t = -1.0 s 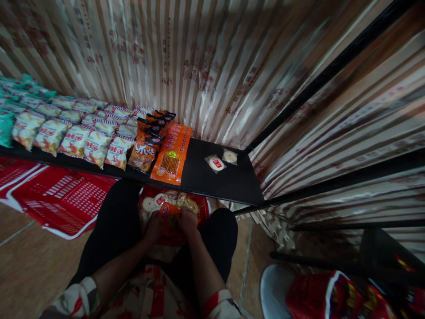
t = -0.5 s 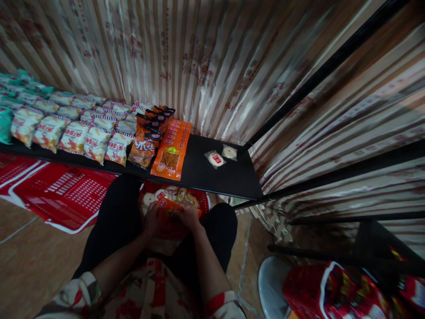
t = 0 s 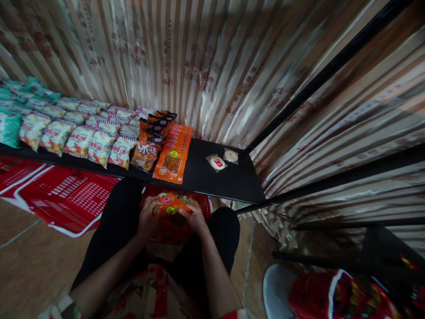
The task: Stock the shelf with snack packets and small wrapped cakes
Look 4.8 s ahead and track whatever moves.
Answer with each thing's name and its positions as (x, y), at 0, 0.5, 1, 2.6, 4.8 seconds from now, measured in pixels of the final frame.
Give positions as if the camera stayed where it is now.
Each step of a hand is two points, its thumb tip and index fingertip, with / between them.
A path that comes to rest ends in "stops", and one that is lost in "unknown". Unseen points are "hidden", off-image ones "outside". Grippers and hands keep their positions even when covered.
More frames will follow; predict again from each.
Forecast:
orange snack stick packet: (172, 211) (177, 205) (183, 200) (198, 194) (178, 201)
left hand: (158, 206)/(163, 206) (159, 200)/(163, 197) (169, 206)/(174, 199) unknown
right hand: (179, 210)/(181, 215) (186, 204)/(184, 203) (192, 200)/(190, 200) (197, 202)/(198, 197) unknown

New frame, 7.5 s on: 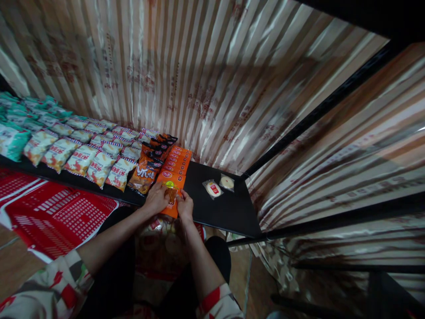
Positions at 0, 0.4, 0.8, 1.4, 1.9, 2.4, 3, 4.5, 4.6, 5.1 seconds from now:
left hand: (167, 195)/(168, 189) (172, 189)/(171, 179) (172, 184)/(171, 176) (172, 185)/(171, 175) (172, 185)/(171, 175) (173, 185)/(171, 175) (172, 186)/(173, 176) stops
right hand: (177, 194)/(178, 189) (177, 195)/(179, 189) (177, 194)/(178, 189) (176, 194)/(178, 188) (177, 195)/(179, 189) (178, 195)/(179, 189) (179, 196)/(179, 189) (178, 187)/(181, 178) stops

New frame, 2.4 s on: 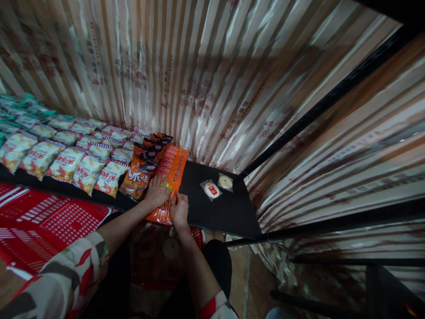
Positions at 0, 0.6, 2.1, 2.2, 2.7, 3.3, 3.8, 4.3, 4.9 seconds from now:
right hand: (174, 199)/(175, 191) (175, 199)/(175, 191) (174, 190)/(177, 180) (174, 190)/(177, 180) (174, 190)/(176, 180) (174, 193)/(178, 184) (173, 197)/(175, 189) stops

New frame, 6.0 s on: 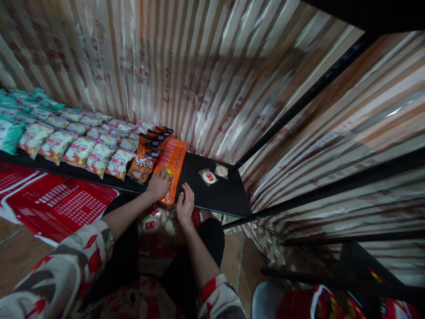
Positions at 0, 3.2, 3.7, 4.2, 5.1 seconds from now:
left hand: (170, 181)/(170, 176) (169, 269)/(172, 268) (170, 265)/(172, 264) (176, 254)/(175, 253) (182, 243)/(183, 238)
right hand: (184, 194)/(182, 185) (194, 252)/(190, 248) (193, 247)/(189, 245) unknown

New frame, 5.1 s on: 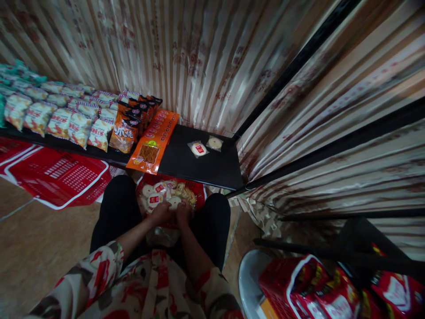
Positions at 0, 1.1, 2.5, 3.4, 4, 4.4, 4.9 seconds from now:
small wrapped round cake with red label: (174, 203) (175, 201) (175, 202) (184, 177) (186, 168) (184, 159) (186, 152)
left hand: (169, 210)/(171, 207) (173, 203)/(176, 201) (171, 193)/(171, 200) (179, 175)/(178, 179) (183, 171)/(182, 175) (184, 161)/(182, 162) (184, 153)/(182, 154)
right hand: (183, 205)/(182, 200) (182, 197)/(181, 195) (182, 202)/(183, 203) (190, 167)/(188, 167) (189, 159)/(187, 153) (193, 154)/(195, 152) (191, 150)/(191, 155)

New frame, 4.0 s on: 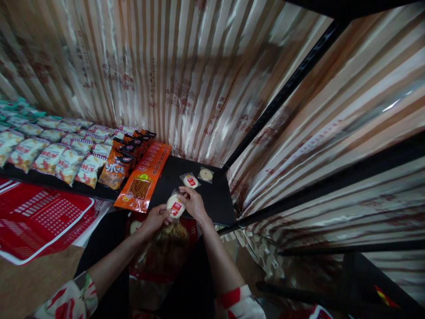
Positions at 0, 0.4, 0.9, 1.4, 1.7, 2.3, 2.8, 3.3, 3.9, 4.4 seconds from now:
small wrapped round cake with red label: (176, 206) (175, 194) (177, 185) (178, 174) (179, 167) (179, 160) (179, 158) (178, 157) stops
left hand: (173, 210)/(172, 213) (174, 198)/(172, 199) (175, 188)/(173, 188) (173, 180)/(169, 172) (174, 175)/(173, 168) (176, 169)/(178, 163) (177, 168)/(179, 162) (177, 165)/(178, 160) stops
right hand: (179, 196)/(178, 189) (184, 190)/(186, 186) (182, 185)/(182, 189) (183, 174)/(182, 173) (184, 168)/(183, 167) (184, 163)/(183, 162) (184, 159)/(182, 159) stops

